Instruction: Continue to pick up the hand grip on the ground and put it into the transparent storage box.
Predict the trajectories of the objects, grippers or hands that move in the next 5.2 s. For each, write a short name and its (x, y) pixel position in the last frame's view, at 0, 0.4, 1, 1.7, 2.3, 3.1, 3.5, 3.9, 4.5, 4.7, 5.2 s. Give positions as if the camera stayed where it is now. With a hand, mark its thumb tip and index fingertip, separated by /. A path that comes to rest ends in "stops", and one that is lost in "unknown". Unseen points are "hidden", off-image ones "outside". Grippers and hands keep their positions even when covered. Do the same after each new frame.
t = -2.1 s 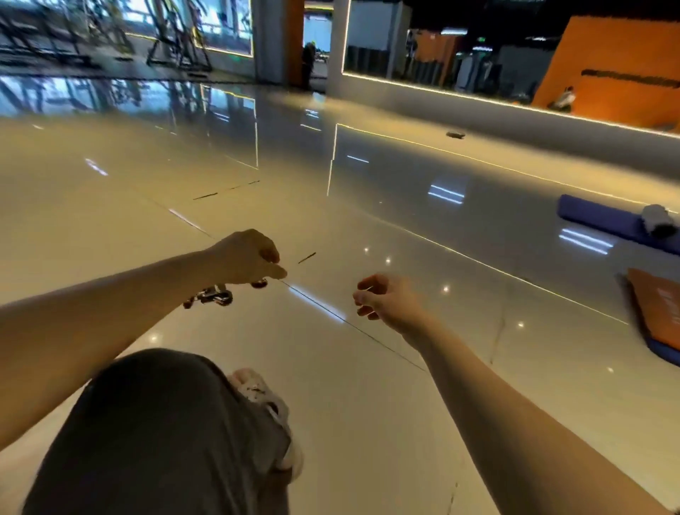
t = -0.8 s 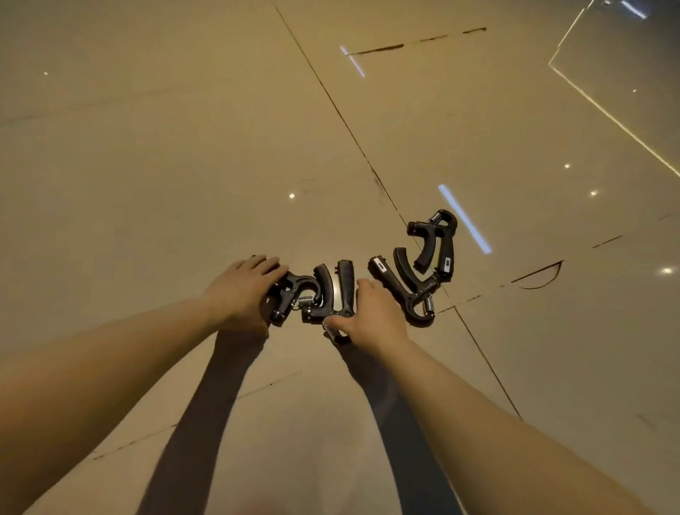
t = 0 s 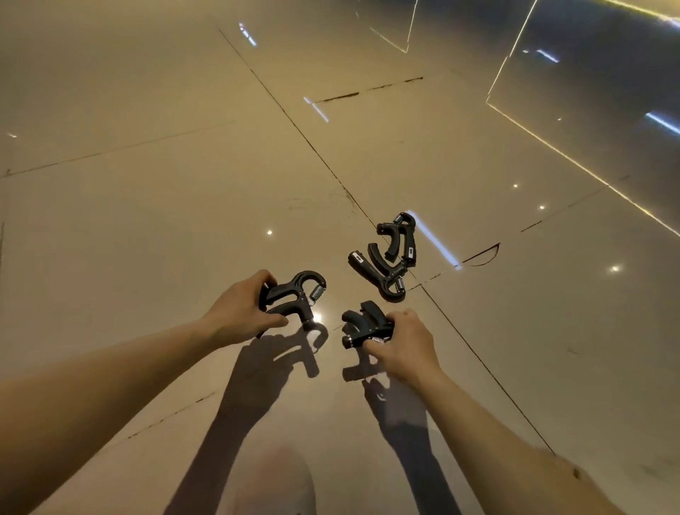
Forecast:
black hand grip: (292, 295) (384, 355) hidden hidden hidden hidden hidden hidden hidden hidden hidden
black hand grip: (368, 326) (513, 450) hidden hidden hidden hidden hidden hidden hidden hidden hidden
left hand: (288, 319)/(276, 293) (371, 425)/(364, 350) unknown
right hand: (364, 341)/(378, 330) outside/(557, 483) unknown

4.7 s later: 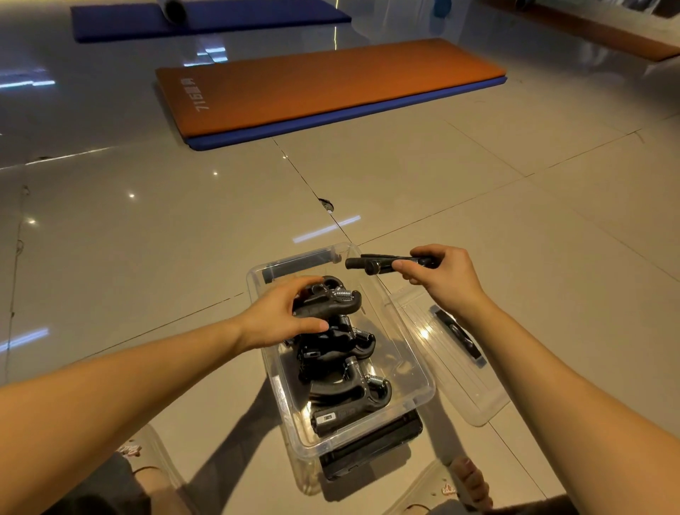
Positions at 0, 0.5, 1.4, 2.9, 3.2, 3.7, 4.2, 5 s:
black hand grip: (327, 304) (341, 333) (347, 335) (339, 343) stops
black hand grip: (389, 263) (387, 268) (376, 277) (356, 260) (361, 275) (353, 347) (358, 392) (349, 405)
left hand: (328, 322)/(323, 278) (344, 339)/(335, 306) (349, 350)/(338, 316) (353, 269)/(343, 246) (362, 299)/(351, 262) (352, 371)/(346, 332) (361, 410)/(349, 373) (335, 368)/(325, 344)
right hand: (394, 261)/(409, 252) (393, 265)/(406, 258) (383, 277)/(396, 269) (397, 251)/(394, 255) (389, 268)/(388, 276) (389, 308)/(392, 306) (391, 315)/(393, 306) (377, 318)/(386, 306)

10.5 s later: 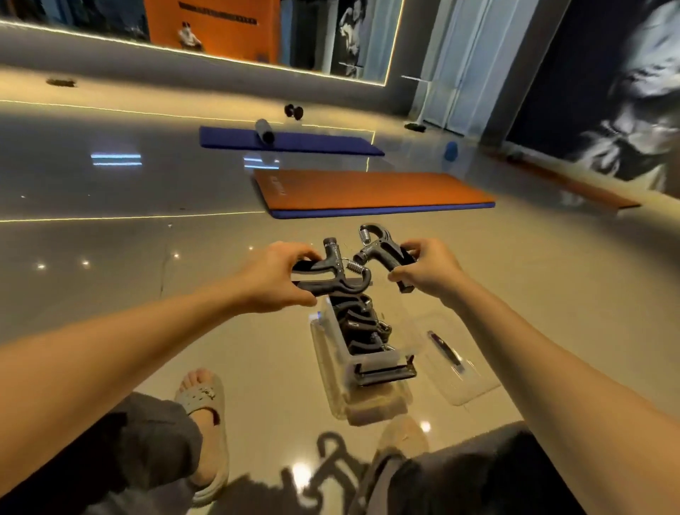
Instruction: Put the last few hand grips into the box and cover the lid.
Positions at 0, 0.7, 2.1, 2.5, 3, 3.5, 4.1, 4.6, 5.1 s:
black hand grip: (333, 274) (376, 318) (382, 348) stops
black hand grip: (384, 253) (431, 284) (408, 297) (404, 293) (399, 276) (395, 282) (381, 295) (373, 321) (373, 322)
left hand: (319, 297)/(321, 256) (376, 330)/(370, 306) (380, 356)/(376, 339) (392, 288)/(388, 287) (387, 268)/(386, 265) (388, 264)/(389, 259) (381, 303)/(373, 286) (370, 324)/(366, 307) (370, 320)/(363, 301)
right hand: (387, 278)/(393, 253) (435, 301)/(440, 286) (414, 306)/(418, 294) (409, 305)/(414, 291) (401, 274)/(410, 271) (416, 270)/(414, 274) (415, 298)/(414, 302) (415, 319)/(412, 318) (444, 347)/(449, 347)

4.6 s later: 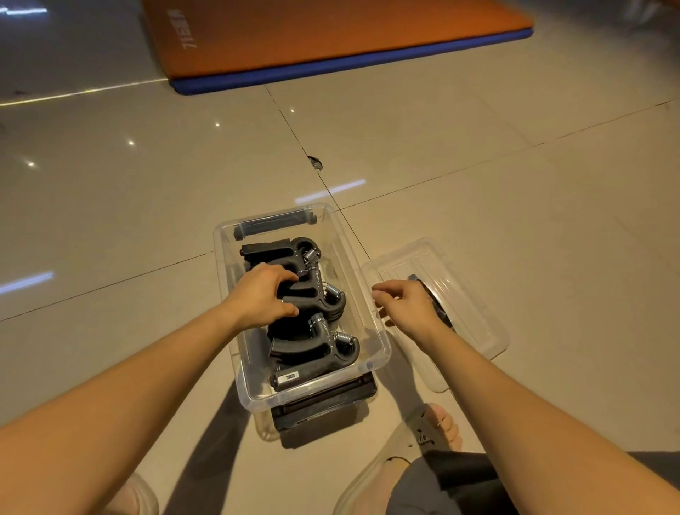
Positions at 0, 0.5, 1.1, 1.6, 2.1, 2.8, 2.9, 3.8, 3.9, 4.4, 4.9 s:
black hand grip: (310, 295) (310, 299) (296, 297) (296, 297) hidden hidden hidden hidden hidden hidden hidden
clear box lid with black handle: (433, 310) (433, 306) (437, 294) (386, 242) (311, 318) (289, 314) (277, 311) (230, 316) (237, 326) (246, 340) (248, 345)
transparent storage box: (301, 313) (301, 313) (301, 313) (301, 313) (301, 313) (299, 328) (289, 326) (245, 335) (251, 343) (261, 348) (260, 352)
left hand: (300, 309)/(297, 273) (300, 305)/(291, 265) (269, 291)/(257, 264) (240, 307)/(215, 286) (227, 350)/(242, 337) (233, 306)/(231, 306) (218, 297)/(216, 291) (151, 353)/(108, 361) (146, 369)/(88, 399) (196, 412)/(171, 452) (200, 445)/(149, 478)
right hand: (377, 293)/(372, 289) (429, 304)/(435, 302) (435, 280)/(440, 282) (381, 222)/(386, 227) (310, 289)/(315, 294) (285, 294)/(307, 294) (271, 294)/(298, 295) (241, 232)/(258, 228) (256, 238)/(271, 233) (275, 257)/(287, 264) (280, 257)/(279, 250)

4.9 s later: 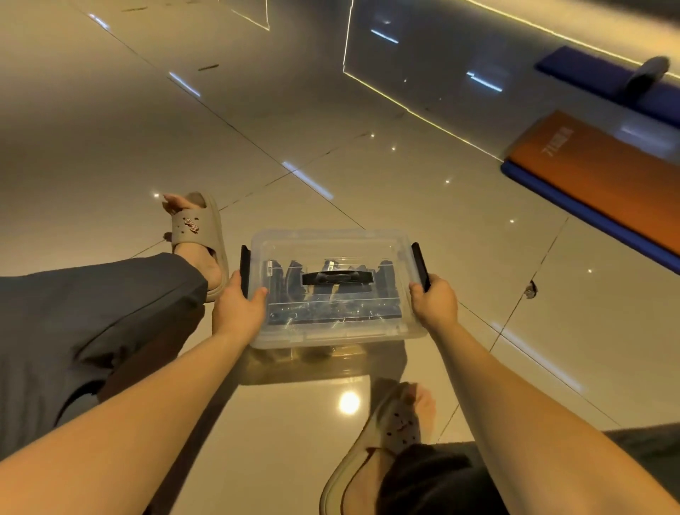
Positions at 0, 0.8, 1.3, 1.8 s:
clear box lid with black handle: (336, 284) (236, 263) outside outside
transparent storage box: (335, 303) (245, 287) outside outside
left hand: (265, 285)/(242, 268) (148, 292)/(130, 269) outside outside
right hand: (413, 281)/(419, 280) (321, 245)/(323, 235) outside outside

